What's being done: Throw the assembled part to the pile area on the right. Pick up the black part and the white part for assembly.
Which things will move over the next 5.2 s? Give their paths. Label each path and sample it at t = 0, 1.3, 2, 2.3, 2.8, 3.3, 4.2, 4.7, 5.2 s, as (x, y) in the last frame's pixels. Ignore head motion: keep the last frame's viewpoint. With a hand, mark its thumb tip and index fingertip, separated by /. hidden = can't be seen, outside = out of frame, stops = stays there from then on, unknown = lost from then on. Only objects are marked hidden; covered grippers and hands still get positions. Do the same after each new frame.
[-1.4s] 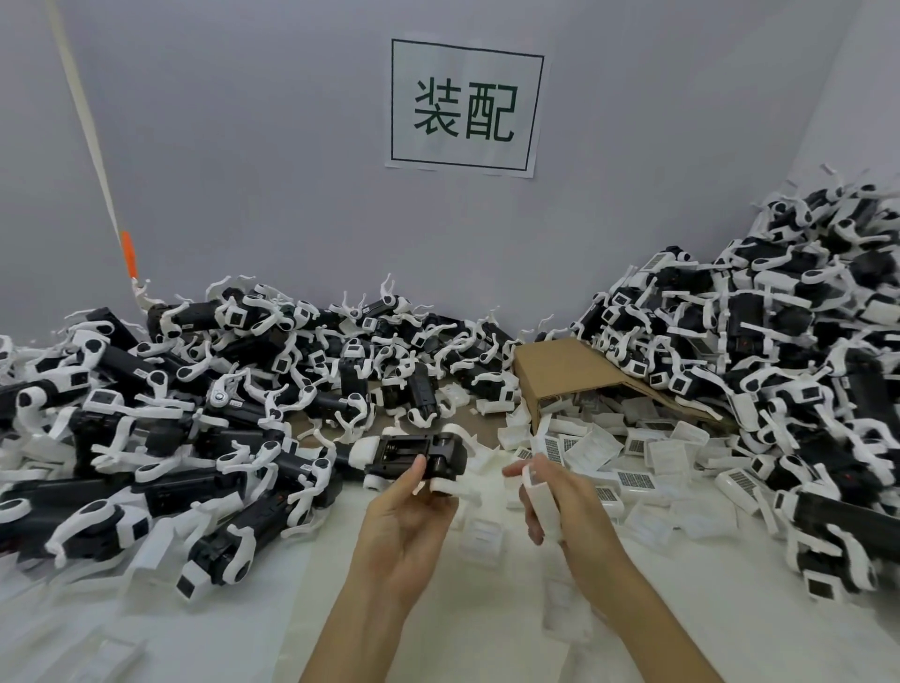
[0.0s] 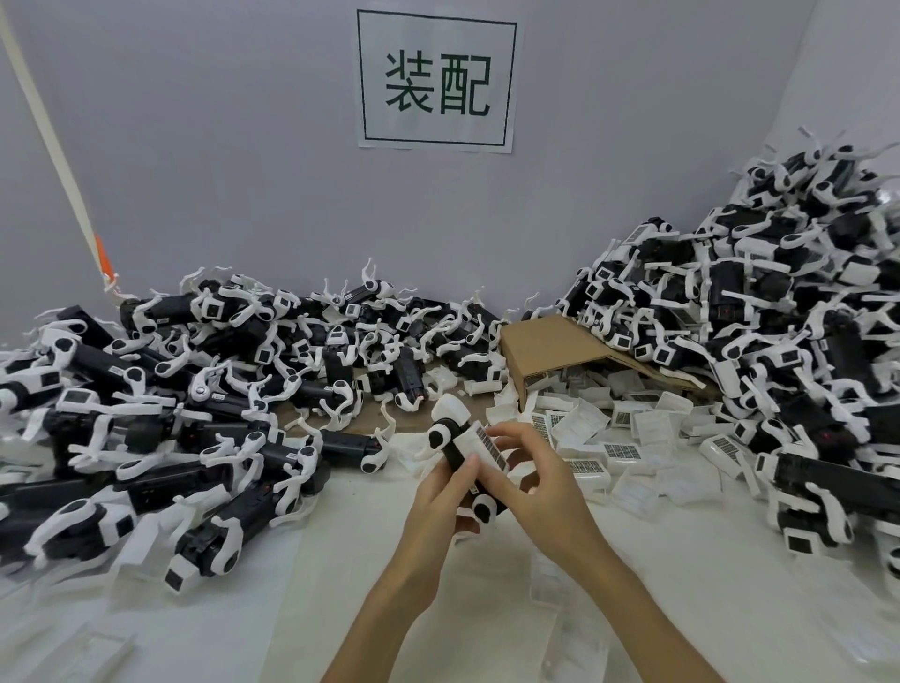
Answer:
black robot dog body with white legs: (467, 459) (452, 475) (486, 506) (501, 523) (544, 350) hidden hidden hidden hidden
white cover with grid panel: (481, 451) (455, 478) (487, 510) (504, 519) (582, 341) hidden hidden hidden hidden
black robot dog body with white legs: (345, 449) (345, 449) (345, 449) (345, 449) (345, 449) (345, 449) (345, 449) (399, 473) (438, 476)
white cover with grid panel: hidden hidden hidden hidden hidden hidden (517, 493) (525, 481) (534, 465)
left hand: (481, 451)/(497, 448) (470, 456)/(482, 456) (499, 455)/(527, 489) (456, 446)/(515, 511) (374, 448)/(419, 468) (404, 451)/(436, 471) (412, 467)/(379, 411) (445, 486)/(466, 486) (428, 460)/(447, 485)
right hand: (475, 456)/(482, 429) (463, 470)/(460, 449) (499, 452)/(485, 428) (504, 450)/(484, 438) (597, 309)/(570, 302) (588, 371)/(583, 350) (520, 491)/(511, 478) (528, 477)/(507, 469) (536, 439)/(513, 439)

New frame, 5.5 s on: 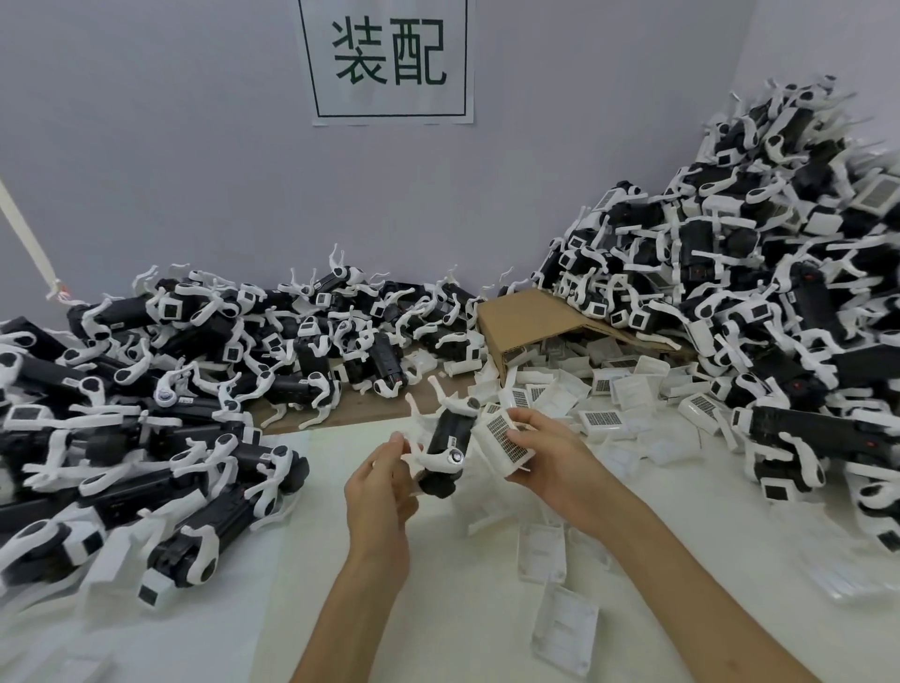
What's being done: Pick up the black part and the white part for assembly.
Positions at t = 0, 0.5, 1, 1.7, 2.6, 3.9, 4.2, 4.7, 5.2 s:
black robot dog body with white legs: (447, 444) (450, 439) (464, 443) (467, 445) (469, 441) (470, 446) (482, 449) (485, 448) (496, 455)
white cover with grid panel: (503, 441) (496, 451) (496, 442) (494, 440) (499, 434) (487, 432) (498, 435) (501, 435) (508, 446)
left hand: (404, 437)/(416, 458) (403, 430)/(425, 444) (423, 436)/(449, 438) (438, 441)/(463, 445) (460, 456)/(480, 447) (470, 445)/(491, 473) (480, 452)/(498, 500) (479, 445)/(506, 499) (491, 455)/(496, 518)
right hand: (501, 434)/(491, 417) (493, 448)/(485, 415) (498, 451)/(497, 423) (497, 437)/(498, 409) (477, 446)/(491, 422) (482, 415)/(449, 451) (487, 413)/(438, 441) (489, 418)/(447, 451) (505, 409)/(465, 438)

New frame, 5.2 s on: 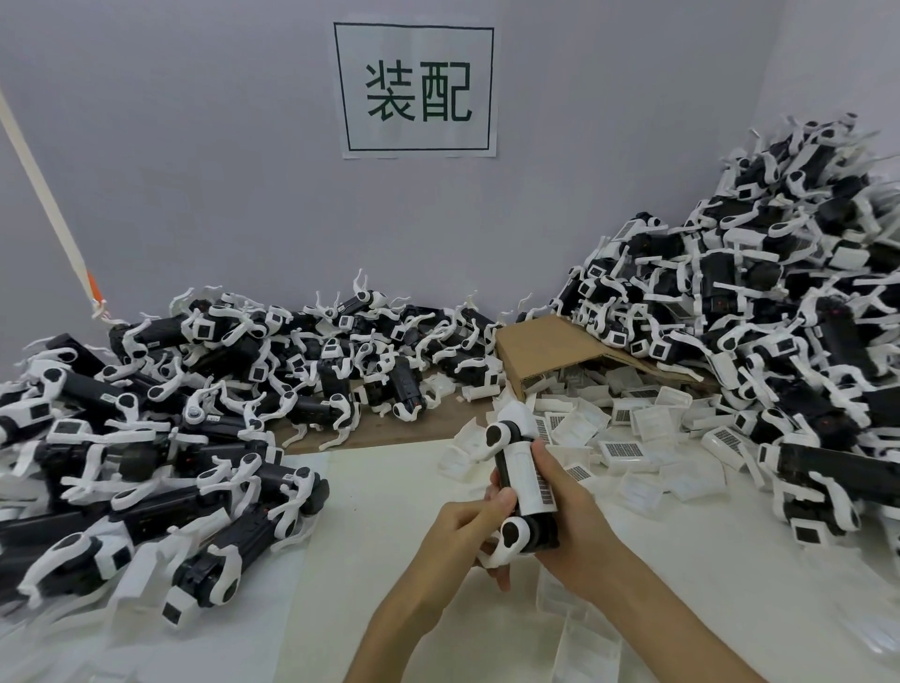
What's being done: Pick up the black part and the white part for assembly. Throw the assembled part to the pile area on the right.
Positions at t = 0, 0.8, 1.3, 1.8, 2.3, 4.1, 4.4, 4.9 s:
black robot dog body with white legs: (520, 486) (496, 480) (497, 480) (494, 482) (482, 494) hidden hidden hidden
white cover with grid panel: (530, 476) (500, 457) (500, 456) (497, 467) (489, 477) hidden hidden hidden
black robot dog body with white legs: (288, 486) (288, 486) (288, 486) (288, 486) (288, 486) (288, 486) (282, 478) (436, 470)
left hand: (514, 485)/(517, 549) (495, 473)/(516, 468) (485, 472)/(520, 486) (469, 467)/(508, 471) (451, 468)/(490, 475) unknown
right hand: (527, 439)/(488, 466) (509, 439)/(466, 452) (512, 440)/(473, 450) (510, 450)/(491, 491) (528, 438)/(498, 436) (509, 511)/(490, 489) (498, 520)/(488, 510) (503, 490)/(499, 497)

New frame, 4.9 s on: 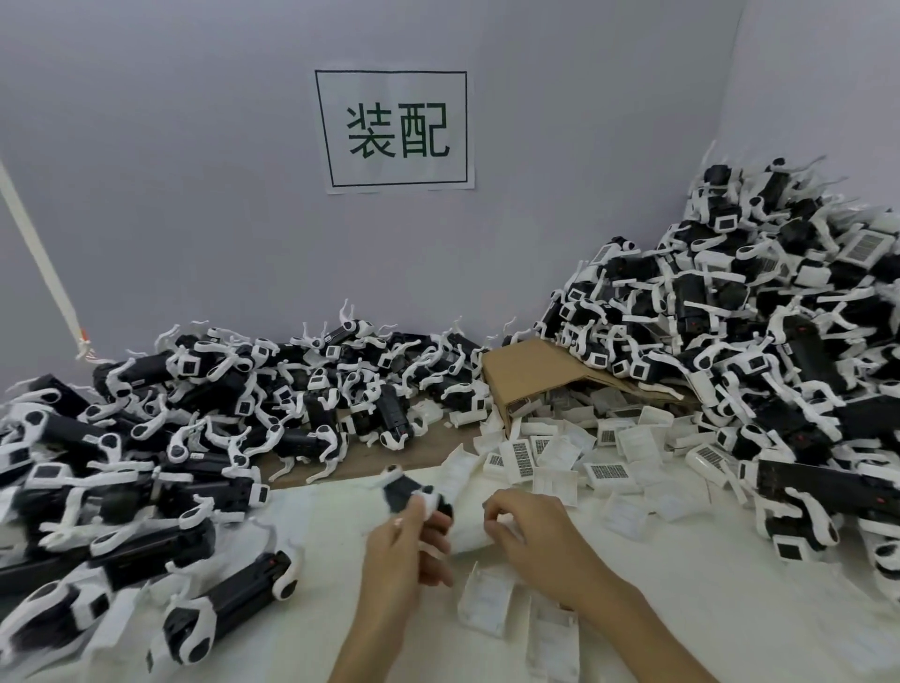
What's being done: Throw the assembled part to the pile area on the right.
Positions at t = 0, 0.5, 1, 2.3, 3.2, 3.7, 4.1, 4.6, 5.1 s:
black robot dog body with white legs: (416, 501) (457, 476) (476, 473) (464, 507) (473, 512) (466, 520) (467, 521) (460, 529) (472, 532)
white cover with grid panel: (471, 535) (510, 485) (518, 473) (479, 491) (475, 504) (471, 508) (472, 508) (464, 512) (479, 523)
left hand: (417, 494)/(447, 527) (469, 526)/(485, 550) (486, 534)/(498, 554) (448, 542)/(471, 542) (486, 530)/(480, 517) (478, 521)/(474, 503) (481, 521)/(471, 496) (470, 519)/(465, 489) (503, 538)/(475, 500)
right hand: (487, 518)/(483, 525) (490, 486)/(502, 456) (510, 460)/(503, 449) (490, 478)/(456, 494) (475, 501)/(461, 490) (476, 507)/(456, 502) (479, 509)/(454, 502) (473, 514)/(447, 497) (493, 491)/(459, 513)

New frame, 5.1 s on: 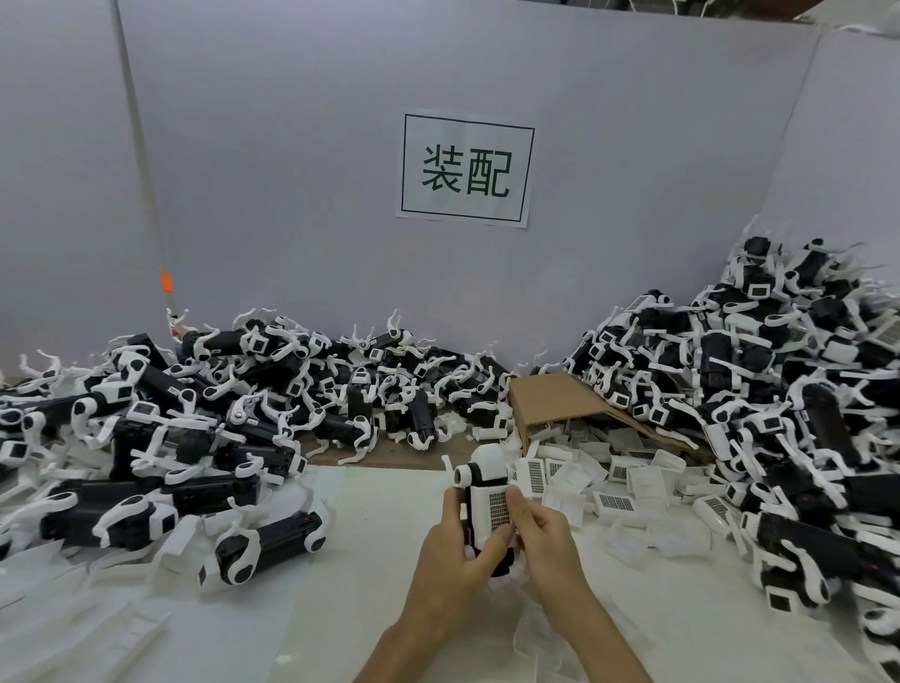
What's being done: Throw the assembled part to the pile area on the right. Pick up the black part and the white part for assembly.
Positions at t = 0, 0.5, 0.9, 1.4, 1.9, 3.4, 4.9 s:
black robot dog body with white legs: (488, 507) (458, 500) (460, 501) (491, 513) (507, 520) (494, 549) hidden
white cover with grid panel: (492, 511) (464, 507) (467, 508) (495, 522) (509, 523) (495, 554) hidden
left hand: (511, 525)/(491, 493) (465, 490)/(474, 478) (479, 486)/(481, 478) (493, 494)/(499, 486) (519, 540)/(517, 498) (499, 506)/(508, 544) (348, 469)/(380, 482)
right hand: (509, 484)/(476, 501) (457, 526)/(456, 489) (464, 526)/(459, 497) (485, 501)/(477, 498) (487, 507)/(490, 501) (493, 492)/(488, 489) (464, 477)/(479, 448)

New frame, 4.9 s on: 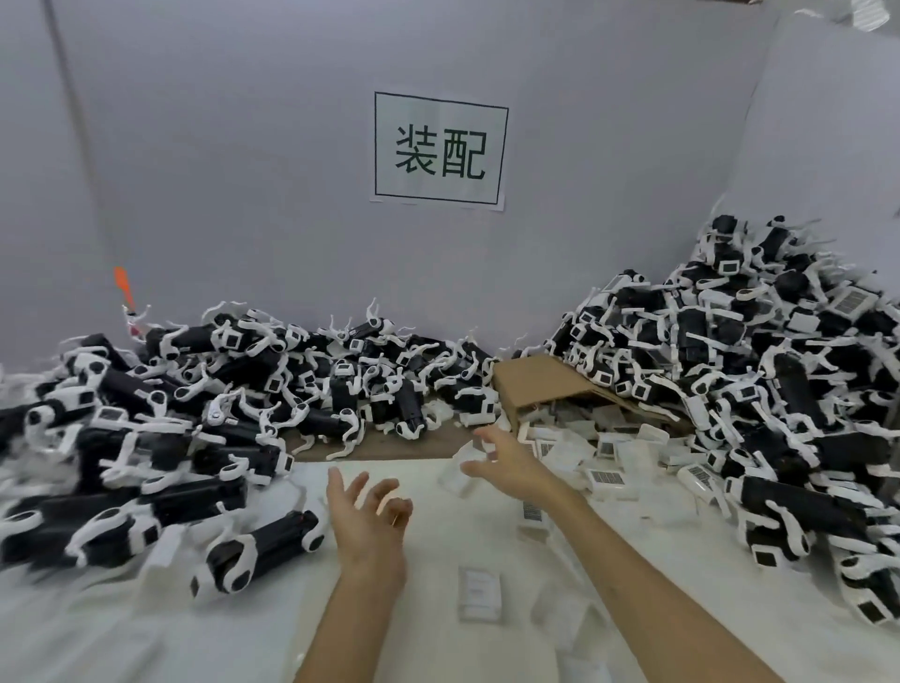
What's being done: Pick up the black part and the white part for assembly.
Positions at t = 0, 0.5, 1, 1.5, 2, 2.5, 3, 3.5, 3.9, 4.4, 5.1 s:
black robot dog body with white legs: (326, 425) (331, 429) (334, 431) (348, 432) (401, 487) (438, 510) (445, 515) (409, 475) (435, 481) (468, 505) (482, 511)
white cover with grid panel: hidden hidden hidden hidden hidden (507, 563) (507, 563) (508, 544) (516, 491) (527, 486) (508, 493)
bunch of black robot dog bodies: (397, 404) (397, 404) (397, 404) (374, 403) (438, 449) (494, 475) (493, 483) (493, 483) (493, 483) (493, 483) hidden
left hand: (342, 464)/(376, 475) (366, 353)/(371, 364) (344, 409)/(316, 401) (345, 446)/(332, 430) (391, 512)/(379, 481) (430, 498)/(431, 455) (442, 539)/(437, 472) (381, 450)/(365, 447) (425, 467)/(446, 473) (472, 482)/(485, 486) (481, 491)/(485, 484)
right hand: (460, 464)/(471, 434) (406, 416)/(425, 381) (373, 368)/(396, 332) (375, 366)/(395, 343) (443, 415)/(446, 428) (520, 468)/(537, 444) (508, 525)/(511, 523) (505, 559)/(479, 524) (502, 497)/(512, 453) (531, 496)/(514, 472) (495, 498)/(482, 464)

